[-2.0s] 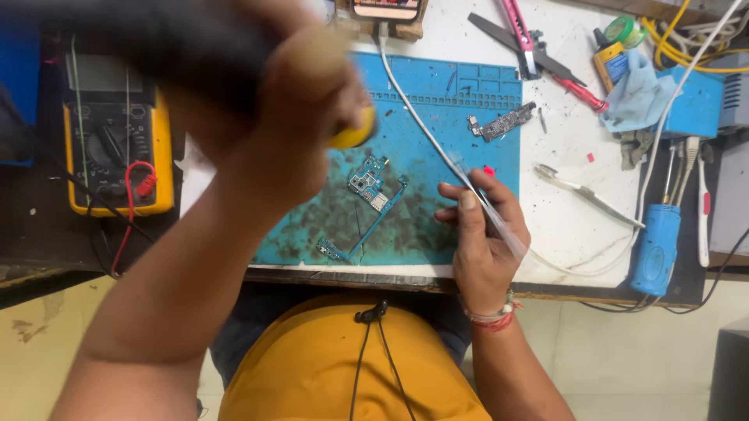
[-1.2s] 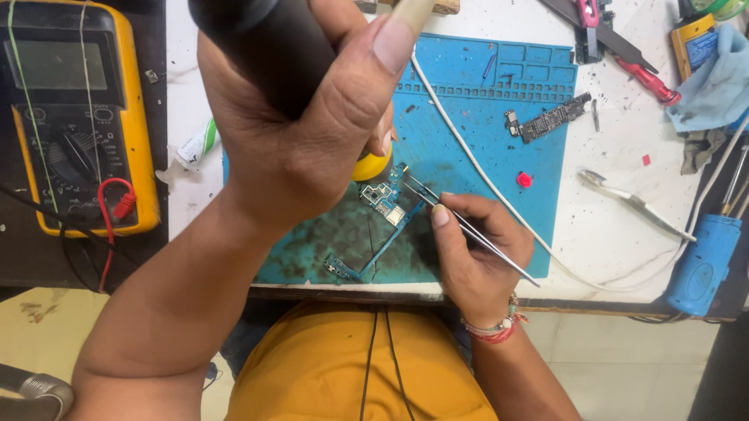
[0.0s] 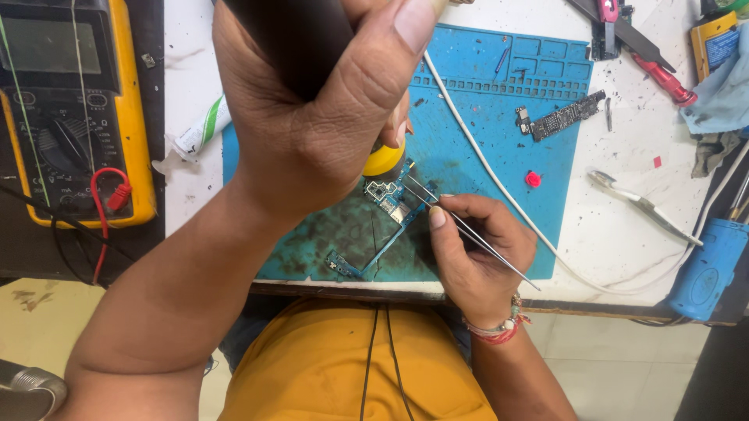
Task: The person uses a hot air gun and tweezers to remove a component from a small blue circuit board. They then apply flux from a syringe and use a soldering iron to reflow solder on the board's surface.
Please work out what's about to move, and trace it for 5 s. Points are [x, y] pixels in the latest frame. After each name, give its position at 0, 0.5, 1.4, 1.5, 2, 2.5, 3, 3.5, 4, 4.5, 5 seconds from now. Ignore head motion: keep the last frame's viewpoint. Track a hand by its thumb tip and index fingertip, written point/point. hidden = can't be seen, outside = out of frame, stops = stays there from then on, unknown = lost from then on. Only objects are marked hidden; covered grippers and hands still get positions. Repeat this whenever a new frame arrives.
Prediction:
left hand: [414, 16]/[412, 81] [416, 29]/[424, 63] [417, 33]/[429, 61] [418, 30]/[425, 75] [404, 37]/[411, 74] [401, 29]/[408, 72] [399, 31]/[405, 74] [403, 25]/[406, 69] [408, 20]/[404, 81] [411, 23]/[406, 78] [409, 22]/[409, 72]

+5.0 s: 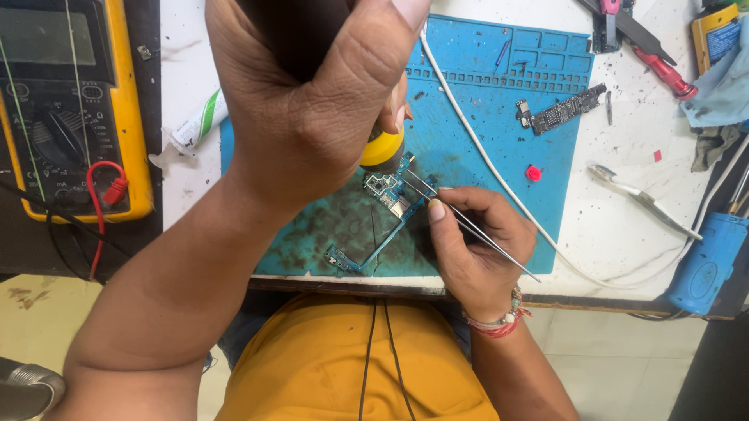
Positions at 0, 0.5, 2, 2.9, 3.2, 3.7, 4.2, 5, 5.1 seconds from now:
left hand: [413, 7]/[412, 59] [416, 5]/[407, 69] [405, 18]/[409, 60] [403, 22]/[412, 59] [405, 18]/[411, 57] [411, 20]/[413, 57] [416, 15]/[409, 66] stops

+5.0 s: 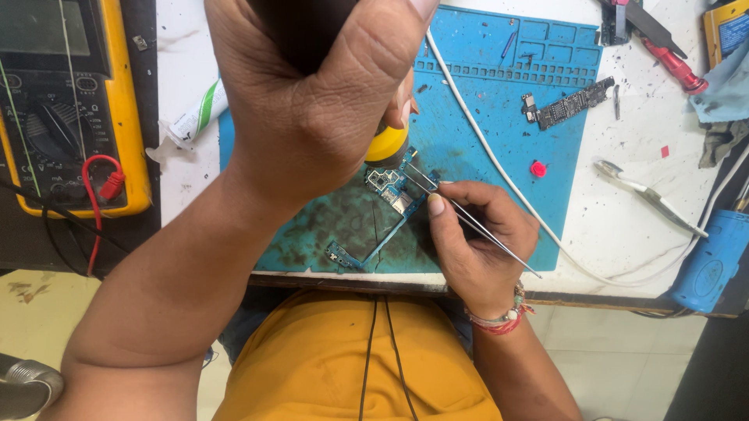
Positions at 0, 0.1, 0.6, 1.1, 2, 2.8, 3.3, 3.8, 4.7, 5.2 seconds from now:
left hand: [419, 7]/[421, 53] [422, 3]/[418, 56] [412, 14]/[420, 51] [417, 6]/[419, 51] [419, 6]/[417, 57] [411, 18]/[422, 43] [415, 9]/[415, 50] [424, 12]/[418, 69] [435, 20]/[427, 70] [432, 21]/[428, 65]

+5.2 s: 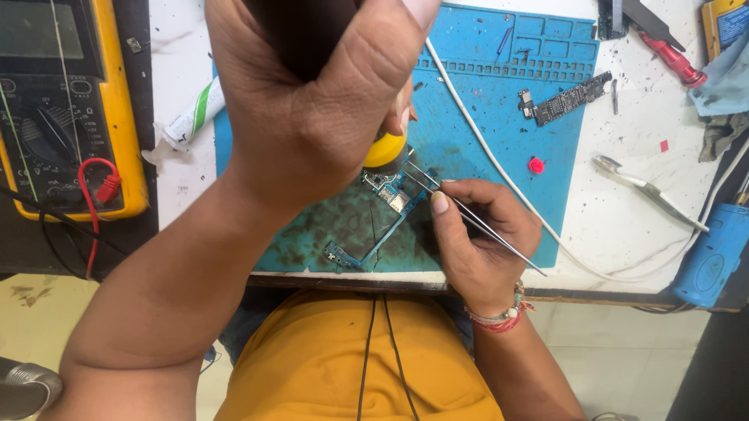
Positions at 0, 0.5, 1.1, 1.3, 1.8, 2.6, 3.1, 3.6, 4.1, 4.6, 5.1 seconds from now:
black and yellow hot air gun: [384, 149] [381, 145] [385, 148] [385, 146] [388, 146] [381, 144] [382, 143] [383, 144] [384, 147] [381, 146] [290, 45]
metal tweezers: [476, 220] [476, 220] [476, 219] [476, 219] [475, 219] [476, 219] [477, 220] [475, 219] [475, 220] [477, 218] [447, 201]
left hand: [418, 17]/[416, 62] [411, 11]/[410, 57] [419, 19]/[419, 63] [418, 19]/[415, 59] [413, 27]/[418, 62] [401, 22]/[415, 46] [398, 26]/[414, 49] [397, 26]/[410, 55] [414, 13]/[417, 53] [396, 9]/[400, 61] outside
right hand: [443, 195]/[451, 187] [443, 195]/[451, 187] [442, 195]/[450, 186] [442, 195]/[450, 187] [442, 194]/[450, 186] [442, 195]/[450, 186] [443, 194]/[451, 186] [441, 194]/[448, 186] [442, 196]/[449, 188] [447, 190]/[453, 182] [425, 211]/[430, 178]

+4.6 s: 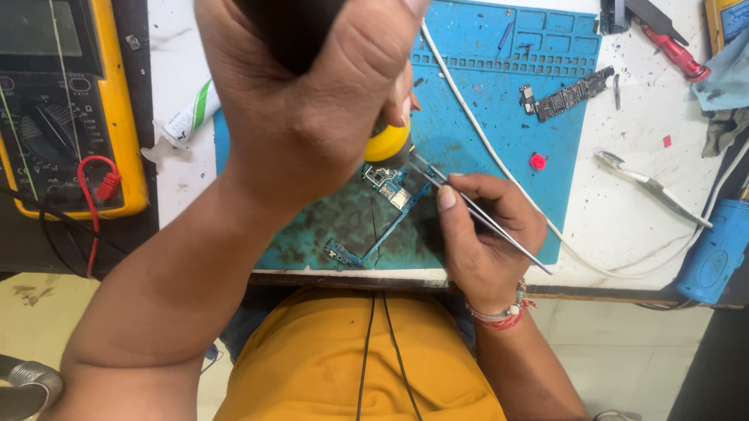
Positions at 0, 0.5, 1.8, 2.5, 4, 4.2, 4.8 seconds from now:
black and yellow hot air gun: [386, 143] [292, 40] [303, 41] [323, 95] [359, 131] stops
metal tweezers: [481, 215] [450, 199] [504, 204] [494, 214] [473, 217] stops
small blue circuit board: [392, 187] [395, 187] [379, 160] stops
left hand: [403, 1]/[406, 56] outside outside outside [360, 24]/[380, 39] [361, 25]/[381, 34] [373, 11]/[383, 56]
right hand: [450, 187]/[457, 180] [429, 209]/[434, 176] [469, 201]/[486, 176] [469, 195]/[485, 163] [434, 195]/[448, 186] stops

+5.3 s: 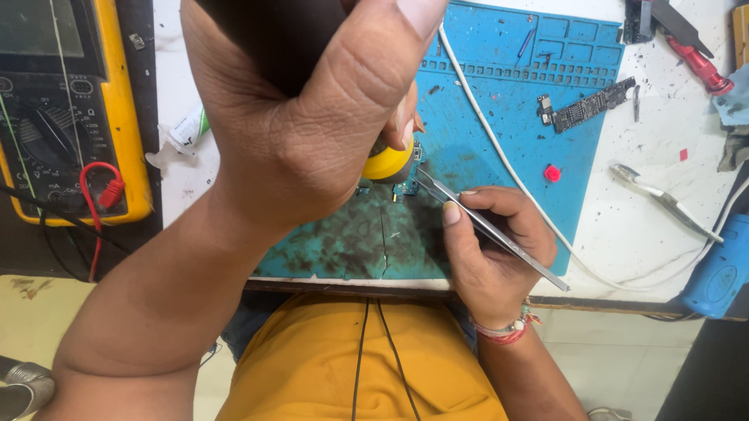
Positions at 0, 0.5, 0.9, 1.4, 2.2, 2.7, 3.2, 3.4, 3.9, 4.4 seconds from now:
left hand: [409, 24]/[425, 55] [407, 38]/[427, 60] [409, 25]/[418, 71] [410, 26]/[419, 71] [399, 39]/[421, 67] [398, 37]/[415, 71] [394, 42]/[416, 68] [393, 42]/[414, 69] [394, 43]/[416, 64] [388, 38]/[409, 65]

